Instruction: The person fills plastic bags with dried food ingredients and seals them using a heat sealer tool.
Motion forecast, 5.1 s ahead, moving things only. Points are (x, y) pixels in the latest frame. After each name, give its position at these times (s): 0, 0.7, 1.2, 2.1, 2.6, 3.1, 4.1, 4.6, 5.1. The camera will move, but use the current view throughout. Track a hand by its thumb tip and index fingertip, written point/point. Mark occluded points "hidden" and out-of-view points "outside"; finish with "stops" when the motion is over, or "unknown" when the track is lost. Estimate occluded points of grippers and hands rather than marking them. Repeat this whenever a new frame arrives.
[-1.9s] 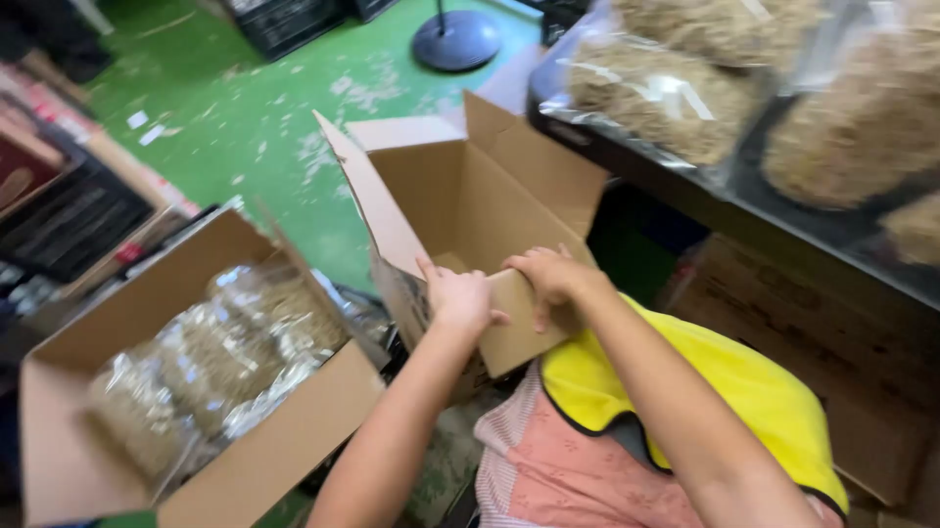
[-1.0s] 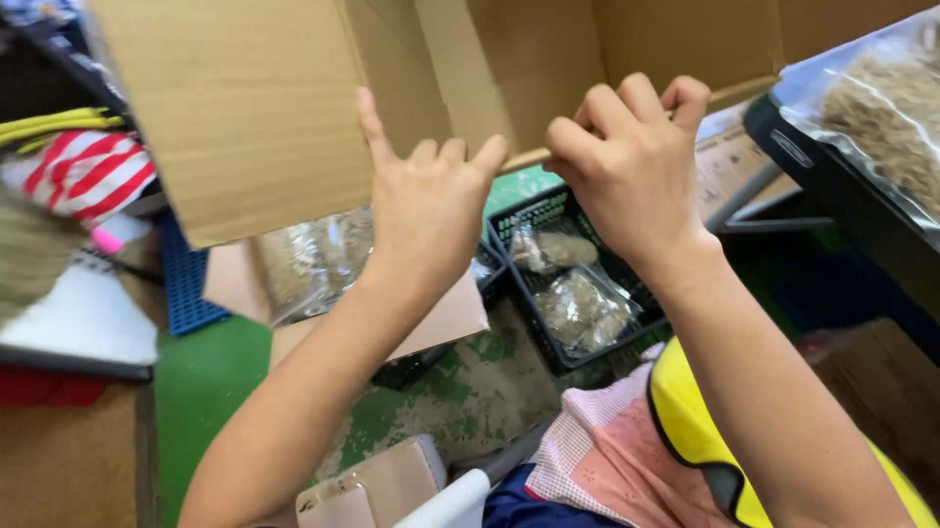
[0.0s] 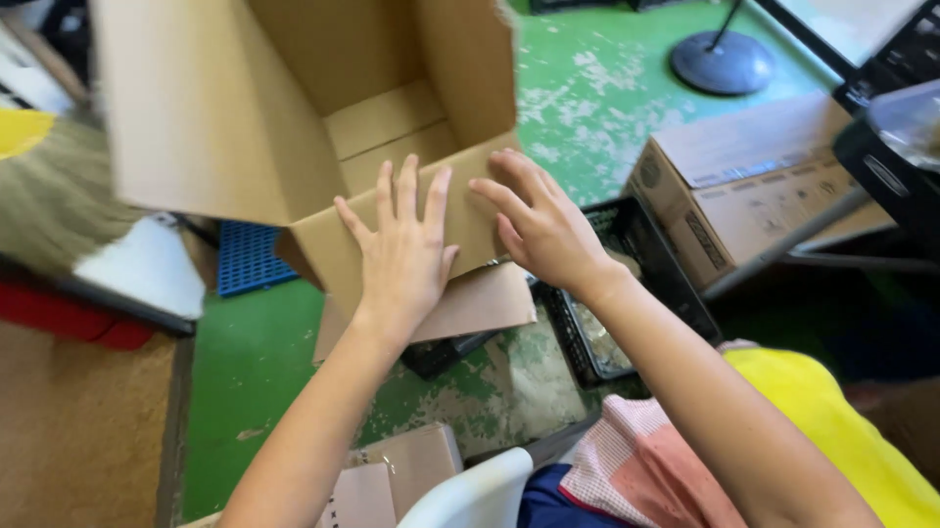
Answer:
empty open cardboard box: (352, 139) (518, 159) stops
left hand: (449, 257)/(445, 172) (786, 296)/(802, 274) (606, 243)/(606, 233) (576, 273)/(566, 278) (572, 277)/(563, 254) (609, 284)/(583, 285) outside outside outside
right hand: (499, 213)/(474, 182) (807, 264)/(813, 236) (656, 261)/(654, 241) (633, 267)/(637, 261) (636, 282)/(641, 279) (629, 282)/(627, 279) outside outside outside

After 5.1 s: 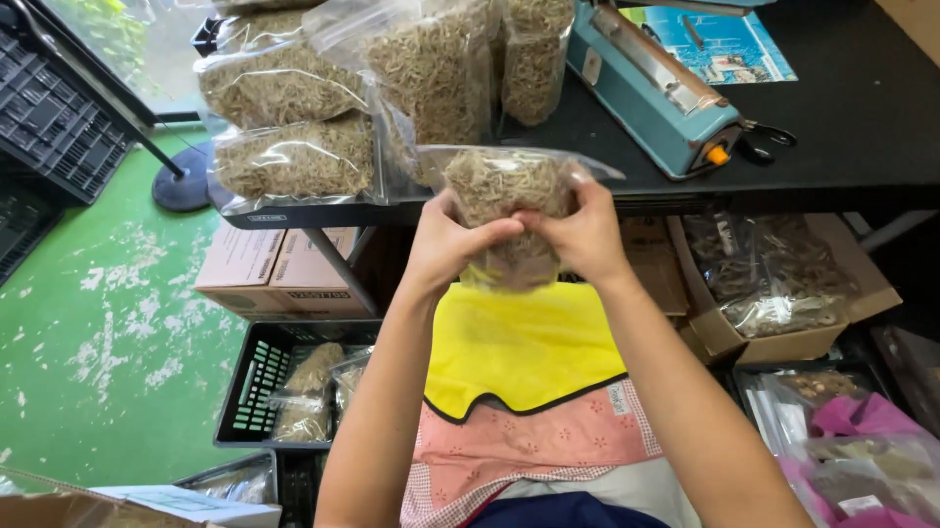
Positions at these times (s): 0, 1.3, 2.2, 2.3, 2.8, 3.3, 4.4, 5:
small zip bag of dried food: (510, 213) (445, 317) (431, 286) (437, 282) (479, 281) (449, 315) (534, 312) (462, 315)
yellow cloth with black trim: (521, 345) (521, 345) (521, 345) (521, 345) (521, 345) (521, 345) (542, 364) (502, 347)
left hand: (522, 229)/(493, 194) (426, 269)/(427, 272) (406, 231)/(403, 248) (411, 235)/(406, 250) (451, 229)/(448, 244) (428, 265)/(423, 281) (515, 270)/(510, 280) (445, 268)/(441, 276)
right hand: (502, 215)/(533, 172) (453, 273)/(469, 233) (477, 290)/(472, 271) (534, 282)/(524, 257) (457, 440)/(448, 413) (437, 451)/(444, 457) (712, 351)/(710, 333) (527, 305)/(526, 302)

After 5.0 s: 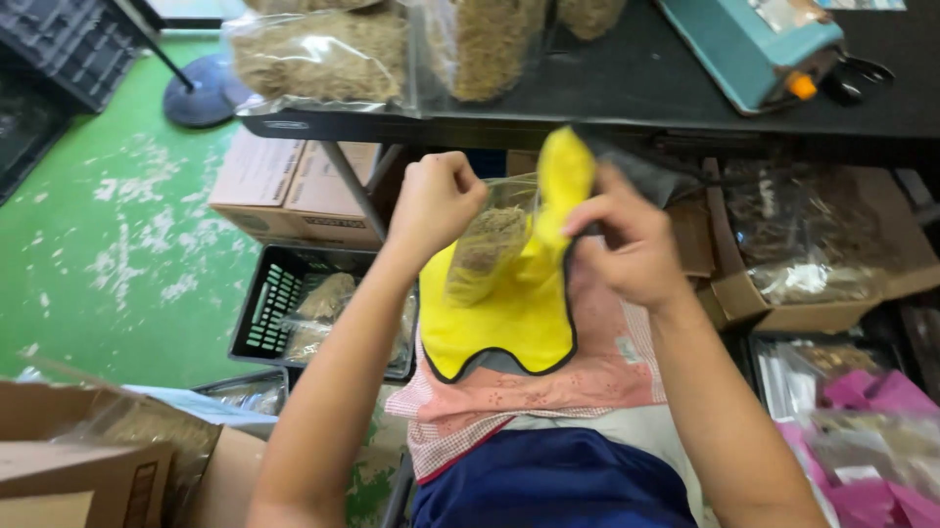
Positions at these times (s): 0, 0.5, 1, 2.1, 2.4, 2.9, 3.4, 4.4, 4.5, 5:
small zip bag of dried food: (491, 242) (441, 255) (445, 260) (445, 264) (444, 263) (444, 262) (443, 265) (469, 250) (449, 274) (445, 275)
yellow cloth with black trim: (521, 286) (460, 297) (455, 305) (460, 300) (462, 298) (461, 298) (464, 302) (458, 318) (462, 311) (466, 306)
left hand: (478, 188)/(473, 197) (414, 173)/(428, 194) (439, 211)/(441, 195) (440, 227)/(446, 201) (438, 229)/(441, 201) (438, 220)/(437, 201) (443, 212)/(443, 203) (454, 199)/(464, 183) (443, 234)/(462, 216) (452, 246)/(454, 238)
right hand: (569, 233)/(569, 229) (438, 222)/(423, 189) (444, 208)/(437, 169) (451, 220)/(421, 169) (445, 223)/(422, 167) (437, 213)/(418, 176) (443, 225)/(408, 181) (451, 269)/(439, 234) (457, 244)/(446, 206) (455, 242)/(438, 201)

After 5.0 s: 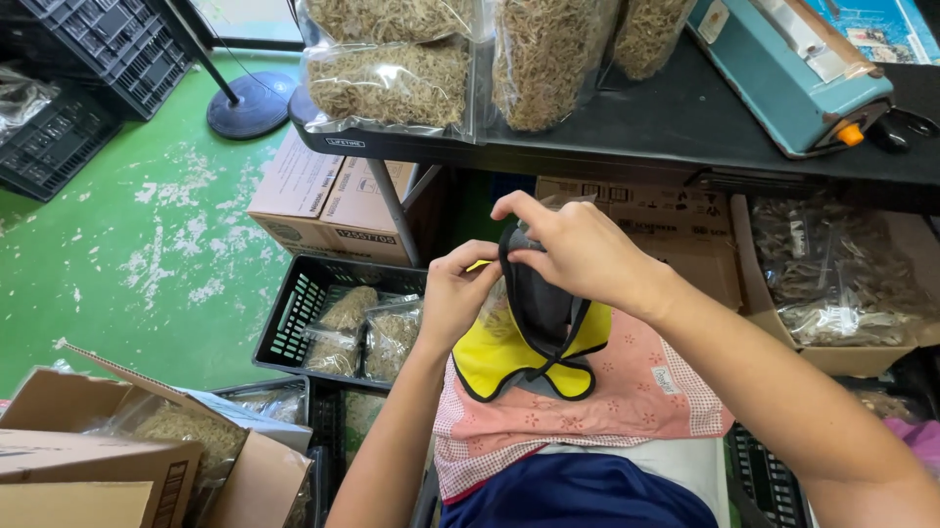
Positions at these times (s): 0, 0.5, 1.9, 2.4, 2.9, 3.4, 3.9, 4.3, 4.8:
small zip bag of dried food: (499, 290) (502, 288) (525, 279) (514, 267) (345, 334) (320, 371) (410, 310) (570, 289) (607, 312)
yellow cloth with black trim: (532, 320) (534, 322) (547, 323) (589, 314) stops
left hand: (507, 263)/(511, 255) (499, 253)/(499, 243) (479, 247)/(479, 241) (461, 241)/(460, 237) (330, 330)/(309, 286) (295, 333)/(291, 326) (407, 288)/(385, 261) (573, 240)/(570, 238) (634, 288)/(602, 268)
right hand: (515, 260)/(504, 219) (532, 257)/(514, 218) (634, 260)/(595, 210) (551, 282)/(545, 219) (343, 288)/(346, 279) (317, 342)/(301, 307) (400, 269)/(402, 258) (586, 227)/(589, 225) (638, 257)/(646, 252)

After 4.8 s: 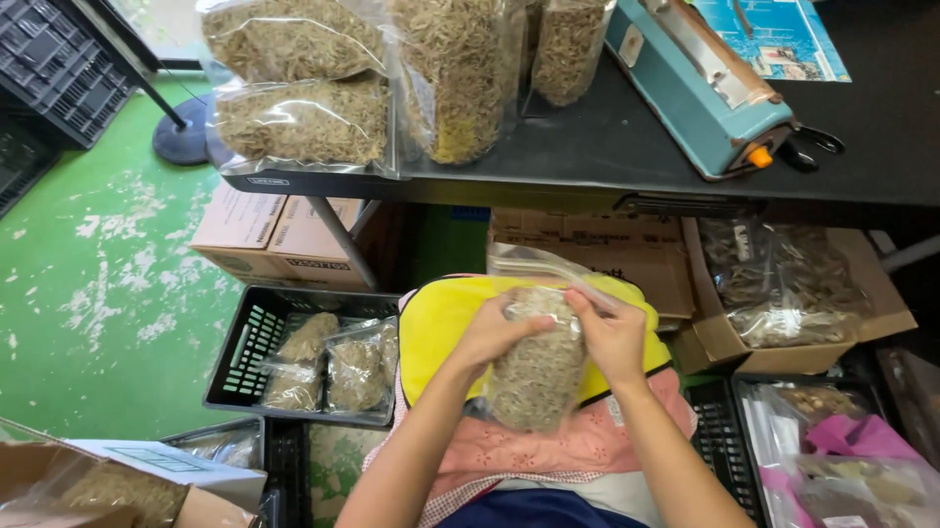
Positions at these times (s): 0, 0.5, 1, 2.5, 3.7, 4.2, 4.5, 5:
small zip bag of dried food: (536, 349) (358, 360) (520, 328) (347, 304) (606, 376) (613, 376) (623, 379) (622, 378)
left hand: (557, 326)/(532, 301) (359, 327)/(347, 318) (517, 279)/(506, 280) (319, 308)/(288, 290) (621, 403)/(649, 355) (611, 431)/(653, 377) (614, 424)/(650, 369) (620, 425)/(654, 372)
right hand: (563, 292)/(570, 285) (351, 307)/(355, 292) (538, 284)/(545, 280) (347, 266)/(352, 262) (672, 382)/(675, 379) (681, 401)/(674, 397) (689, 404)/(680, 390) (679, 387)/(672, 379)

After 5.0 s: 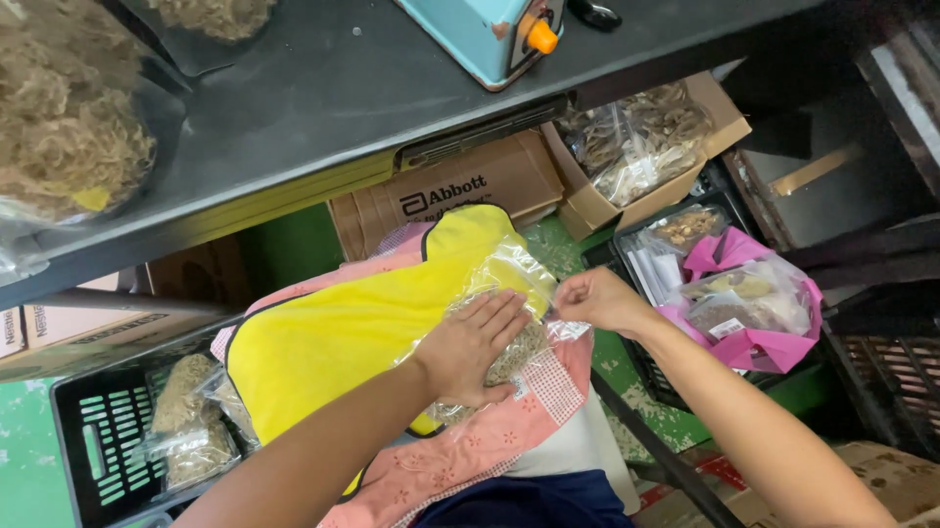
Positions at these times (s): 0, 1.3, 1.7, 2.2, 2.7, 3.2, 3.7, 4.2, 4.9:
small zip bag of dried food: (499, 334) (496, 336) (496, 332) (494, 333) (482, 336) (398, 81) (325, 11) (331, 33) (335, 40)
teal heat sealer: (485, 29) (485, 29) (485, 29) (485, 29) (485, 29) (485, 29) outside outside outside
left hand: (509, 395)/(527, 318) (512, 388)/(526, 312) (512, 387)/(525, 311) (514, 388)/(526, 311) (461, 322)/(435, 261) (250, 117)/(244, 75) (190, 17)/(206, 21) (208, 46)/(216, 42) (208, 56)/(211, 51)
right hand: (558, 315)/(550, 307) (510, 268)/(518, 266) (480, 250)/(490, 246) (475, 252)/(488, 244) (518, 294)/(515, 298) outside outside outside outside

